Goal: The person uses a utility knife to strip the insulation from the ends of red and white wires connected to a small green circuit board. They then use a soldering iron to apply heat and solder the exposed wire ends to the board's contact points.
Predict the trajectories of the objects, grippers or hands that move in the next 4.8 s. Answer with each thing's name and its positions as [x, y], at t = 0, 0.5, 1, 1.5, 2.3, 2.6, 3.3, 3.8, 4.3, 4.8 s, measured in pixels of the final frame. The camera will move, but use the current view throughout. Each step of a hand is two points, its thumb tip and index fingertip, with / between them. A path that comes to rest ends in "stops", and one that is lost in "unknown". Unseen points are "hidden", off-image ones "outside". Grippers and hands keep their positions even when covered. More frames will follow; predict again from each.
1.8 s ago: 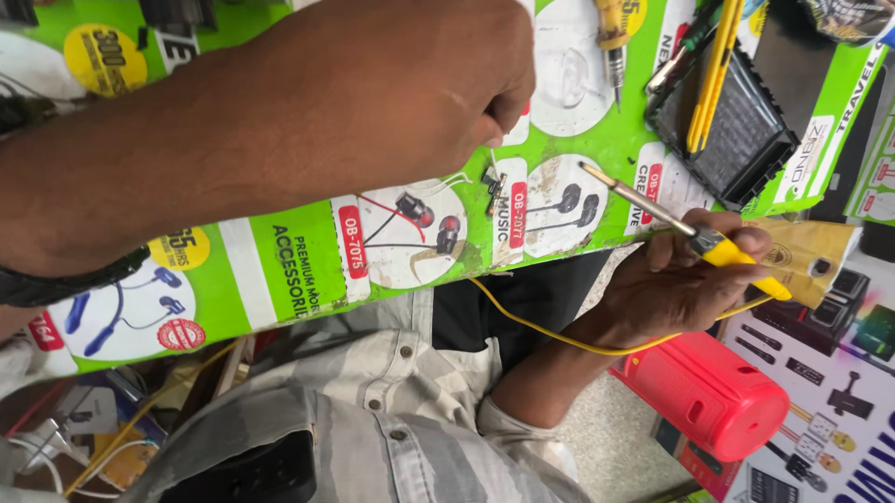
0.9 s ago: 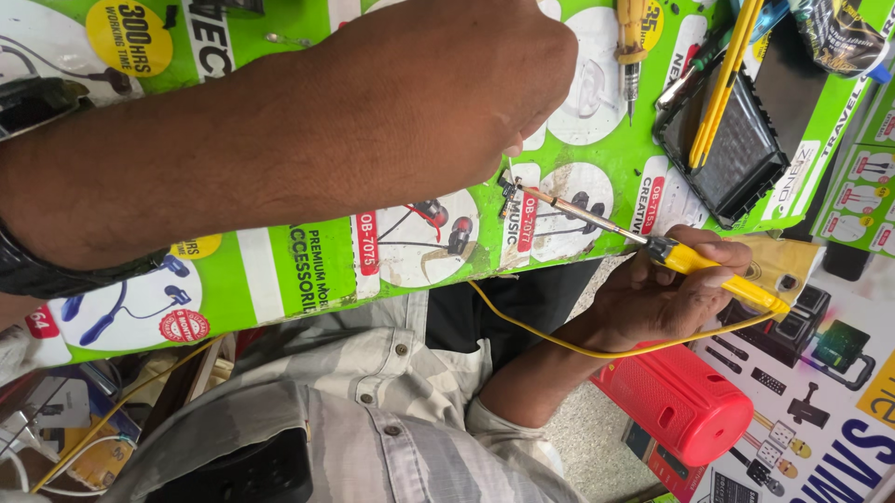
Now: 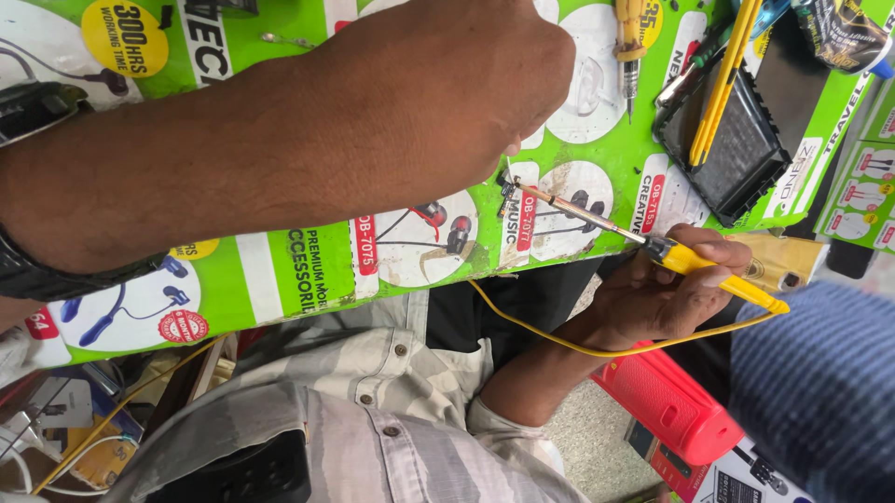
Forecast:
yellow soldering iron: [667, 251] [669, 253] [668, 250] [698, 255] outside outside [890, 310] [879, 296] [894, 295] outside
left hand: [492, 128]/[473, 116] [494, 125]/[474, 116] [467, 155]/[450, 133] [479, 157]/[462, 131] [696, 145]/[688, 116] [763, 232]/[795, 197] [753, 198]/[786, 183] [718, 245]/[768, 235] [731, 254]/[781, 231] outside
right hand: [737, 271]/[710, 254] [730, 263]/[710, 250] [732, 258]/[700, 244] [755, 293]/[731, 257] [682, 273]/[749, 290] [666, 239]/[764, 304] [707, 241]/[752, 312] [682, 238]/[747, 313] [752, 263]/[777, 317] [817, 239]/[831, 314]

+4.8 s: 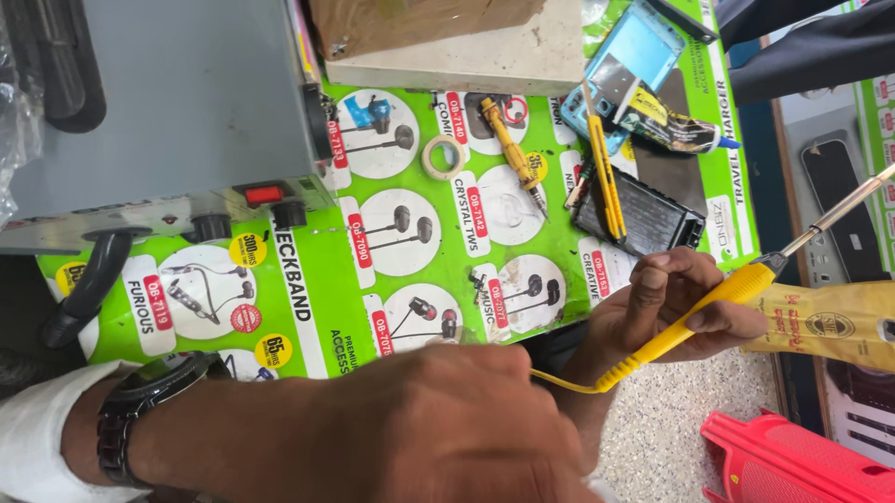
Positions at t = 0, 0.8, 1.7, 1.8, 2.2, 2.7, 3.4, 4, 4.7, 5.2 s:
yellow soldering iron: [748, 279] [722, 288] [724, 293] [725, 300] [723, 300] [729, 317] [721, 316] [719, 318] [733, 313] [733, 298]
left hand: outside/[530, 494] outside outside outside outside outside outside/[473, 499] outside outside/[447, 498] [532, 285]/[519, 282]
right hand: [661, 256]/[708, 307] [644, 262]/[689, 309] [634, 268]/[688, 317] [635, 269]/[689, 319] [632, 269]/[686, 319] [647, 278]/[699, 331] [647, 272]/[697, 328] [649, 269]/[697, 327] [645, 279]/[701, 330] [620, 282]/[677, 328]

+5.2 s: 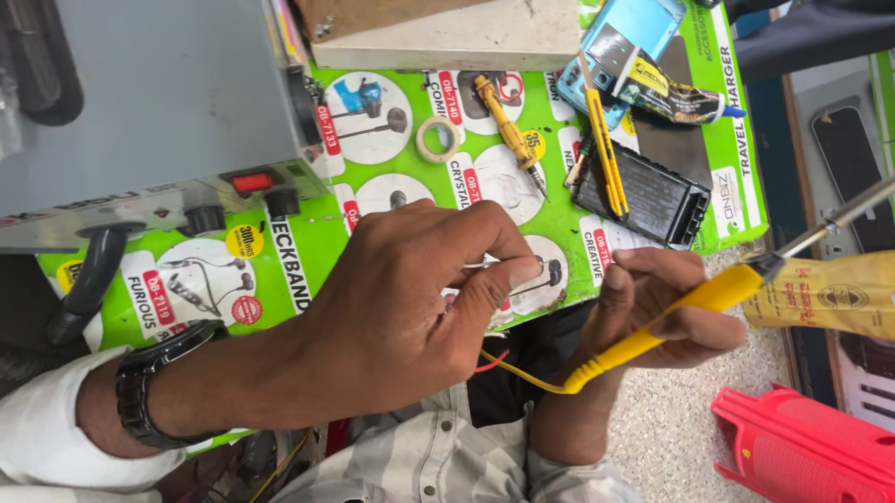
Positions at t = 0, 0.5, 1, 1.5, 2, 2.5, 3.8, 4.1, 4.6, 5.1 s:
yellow soldering iron: [738, 281] [668, 293] [665, 278] [732, 268] [646, 256] [675, 257] [756, 254] [720, 262] [702, 265] [666, 296]
small green circuit board with red and white wires: [482, 356] hidden hidden hidden hidden hidden [341, 206] [347, 202] [343, 207] [338, 219]
left hand: [525, 277]/[512, 274] [520, 287]/[506, 291] [522, 289]/[503, 288] [510, 264]/[504, 255] [508, 273]/[502, 271] [516, 272]/[513, 254] [446, 250]/[461, 245] [463, 251]/[466, 243] [461, 254]/[465, 247] [461, 259]/[466, 253]
right hand: [620, 266]/[679, 313] [535, 288]/[605, 324] [547, 275]/[610, 310] [613, 260]/[672, 301] [529, 267]/[589, 295] [569, 269]/[625, 297] [782, 286]/[762, 249] [774, 290]/[736, 265] [772, 295]/[726, 271] [744, 294]/[702, 292]

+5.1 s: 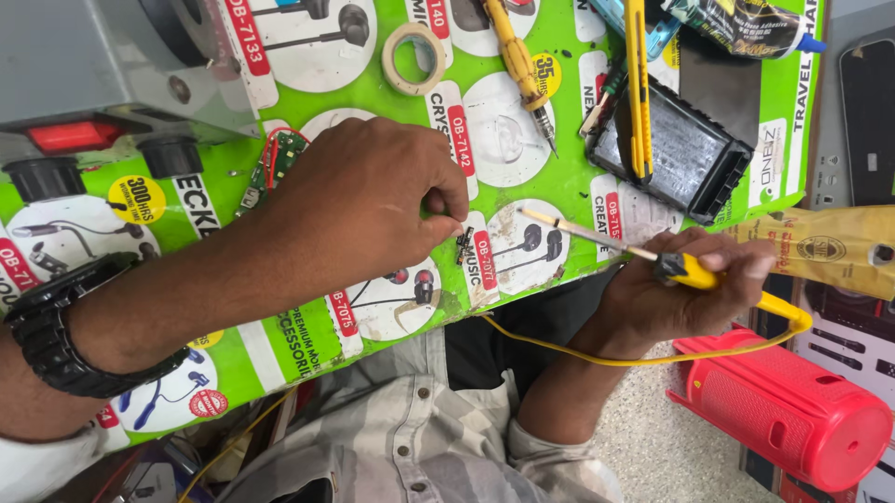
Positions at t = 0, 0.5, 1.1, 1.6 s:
yellow soldering iron: [678, 267] [652, 276] stops
left hand: [443, 224]/[449, 216] [435, 229]/[431, 225] [432, 214]/[418, 211] [441, 213]/[429, 197]
right hand: [773, 272]/[721, 265] [705, 267]/[693, 266] [697, 259]/[686, 266] [704, 258]/[685, 263]

